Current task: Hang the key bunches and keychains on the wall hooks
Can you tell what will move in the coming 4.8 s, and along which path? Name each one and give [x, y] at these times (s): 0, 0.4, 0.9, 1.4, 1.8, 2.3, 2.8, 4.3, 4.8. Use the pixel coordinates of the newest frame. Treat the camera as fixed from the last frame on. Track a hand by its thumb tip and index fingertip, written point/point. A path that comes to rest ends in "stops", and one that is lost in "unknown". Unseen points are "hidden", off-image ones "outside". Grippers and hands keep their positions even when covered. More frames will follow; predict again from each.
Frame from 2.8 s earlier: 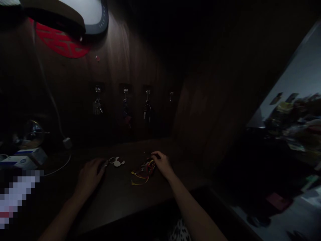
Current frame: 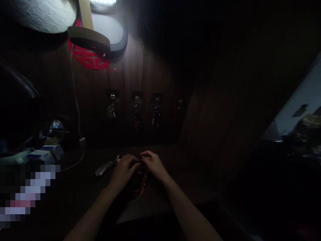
grey fob keychain with white charm: [107, 167] [107, 167] [116, 159] [111, 160] [112, 162] [89, 166] stops
red and gold braided keychain: [143, 170] [134, 165] [138, 166] [138, 153] [143, 140] [170, 117] [181, 108] [175, 117] [175, 117]
blue key with yellow cord: [136, 193] [136, 193] [141, 186] [144, 172] [144, 172] [144, 172] [144, 172] [144, 172] [137, 173]
left hand: [138, 164]/[139, 163] [127, 155]/[127, 156] [118, 150]/[117, 153] [109, 152]/[106, 162] [113, 158]/[111, 169] [108, 163]/[112, 165] [110, 161]/[113, 165] [111, 165]/[115, 166] [126, 188]/[131, 176]
right hand: [141, 158]/[140, 156] [135, 164]/[135, 155] [136, 162]/[135, 155] [139, 155]/[139, 152] [145, 137]/[147, 146] [172, 110]/[170, 115] [187, 100]/[185, 104] [148, 159]/[147, 157] [141, 172]/[137, 166]

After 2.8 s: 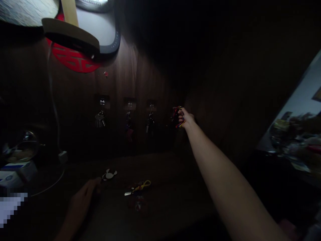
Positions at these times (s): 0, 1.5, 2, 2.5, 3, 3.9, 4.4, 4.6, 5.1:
red and gold braided keychain: [177, 116] [170, 127] stops
small red cord keychain: hidden [118, 186] [118, 186] [118, 186] [118, 186] [123, 179] [114, 185] [114, 184] [111, 184]
blue key with yellow cord: [138, 188] [138, 188] [131, 192] [120, 188] [116, 197] stops
brown leather strap keychain: hidden hidden [122, 185] [113, 178] [104, 177] stops
left hand: [97, 180]/[101, 185] [98, 185]/[103, 186] [117, 214]/[123, 197] [104, 192]/[108, 185] [99, 190]/[101, 181] [104, 193]/[112, 186] [115, 186]/[120, 177] [116, 183]/[120, 180] [113, 174]/[115, 177]
right hand: [181, 107]/[180, 111] [142, 172]/[141, 170] [135, 190]/[130, 183] [126, 181]/[121, 176] [138, 172]/[136, 170] [130, 174]/[134, 176] [120, 183]/[117, 183] [120, 181]/[116, 181] [122, 179]/[118, 180]

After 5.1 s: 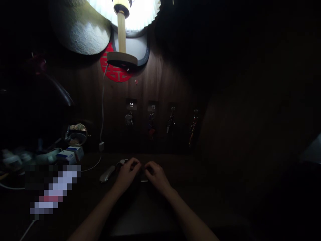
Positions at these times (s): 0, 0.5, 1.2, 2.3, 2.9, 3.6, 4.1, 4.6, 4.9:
small red cord keychain: [142, 168] [145, 166] [176, 147] [196, 122] stops
left hand: [140, 164]/[141, 167] [142, 166]/[143, 169] [123, 175]/[125, 175] [123, 176]/[126, 176] [124, 176]/[125, 175] [123, 175]/[126, 177] [124, 176]/[125, 177] [124, 177]/[126, 176] [126, 178]/[128, 177]
right hand: [146, 170]/[143, 170] [147, 164]/[146, 164] [177, 146]/[176, 144] [196, 118]/[196, 117] [192, 126]/[194, 125] [172, 150]/[172, 149] [152, 168]/[149, 167] [153, 168]/[149, 166] [156, 169]/[155, 170]

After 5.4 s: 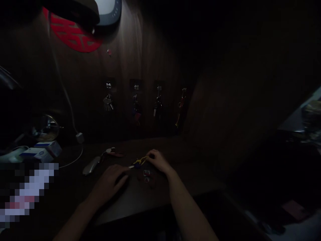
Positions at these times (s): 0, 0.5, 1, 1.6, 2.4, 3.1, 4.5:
silver key with red strap: [147, 177] [147, 177] [138, 175] [126, 161] [119, 160] [150, 139] [180, 111]
blue key with yellow cord: [139, 162] [147, 158] [139, 160] stops
left hand: [127, 178]/[131, 171] [137, 173]/[138, 174] [129, 170]/[132, 167] [121, 165]/[123, 160] [117, 163]/[121, 161] [115, 160]/[120, 158] [112, 157]/[116, 157]
right hand: [146, 158]/[145, 158] [157, 155]/[149, 148] [142, 178]/[138, 174] [122, 154]/[123, 156] [121, 159]/[122, 154] [154, 133]/[152, 131] [184, 104]/[184, 102]

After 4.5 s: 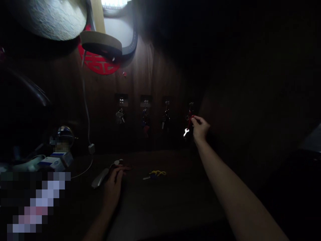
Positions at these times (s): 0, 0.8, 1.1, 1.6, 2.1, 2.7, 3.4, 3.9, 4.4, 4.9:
silver key with red strap: [189, 126] [187, 119] [188, 123] [188, 120] stops
blue key with yellow cord: [155, 175] [155, 175] [155, 175] [155, 175] [146, 179] [128, 181] [126, 177] [136, 176] stops
left hand: [122, 170]/[125, 170] [123, 170]/[127, 169] [123, 170]/[127, 169] [122, 171]/[126, 170] [123, 172]/[126, 172] [128, 177]/[131, 170] [124, 172]/[128, 173] [129, 176]/[131, 169] [136, 183]/[134, 171] [131, 179]/[132, 178]
right hand: [192, 118]/[192, 116] [190, 110]/[189, 111] [188, 114]/[189, 114] [185, 124]/[186, 123] [158, 180]/[152, 173] [139, 181]/[131, 182] [136, 177]/[135, 176] [142, 169]/[142, 171] [139, 173]/[136, 170] [140, 171]/[139, 169]

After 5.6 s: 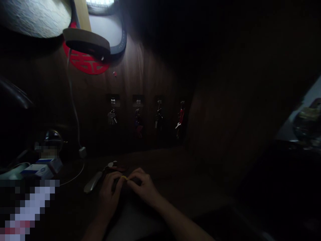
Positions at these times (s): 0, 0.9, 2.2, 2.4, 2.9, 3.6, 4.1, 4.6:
blue key with yellow cord: [124, 179] [182, 128] [181, 117] [180, 118] stops
left hand: [122, 179]/[122, 179] [125, 178]/[127, 177] [127, 178]/[129, 178] [127, 178]/[129, 179] [123, 176]/[125, 177] [112, 174]/[114, 171] [109, 179]/[110, 171] [114, 183]/[117, 176]
right hand: [127, 182]/[125, 182] [186, 123]/[184, 121] [178, 119]/[183, 118] [178, 121]/[179, 122] [170, 136]/[170, 138] [138, 174]/[133, 175] stops

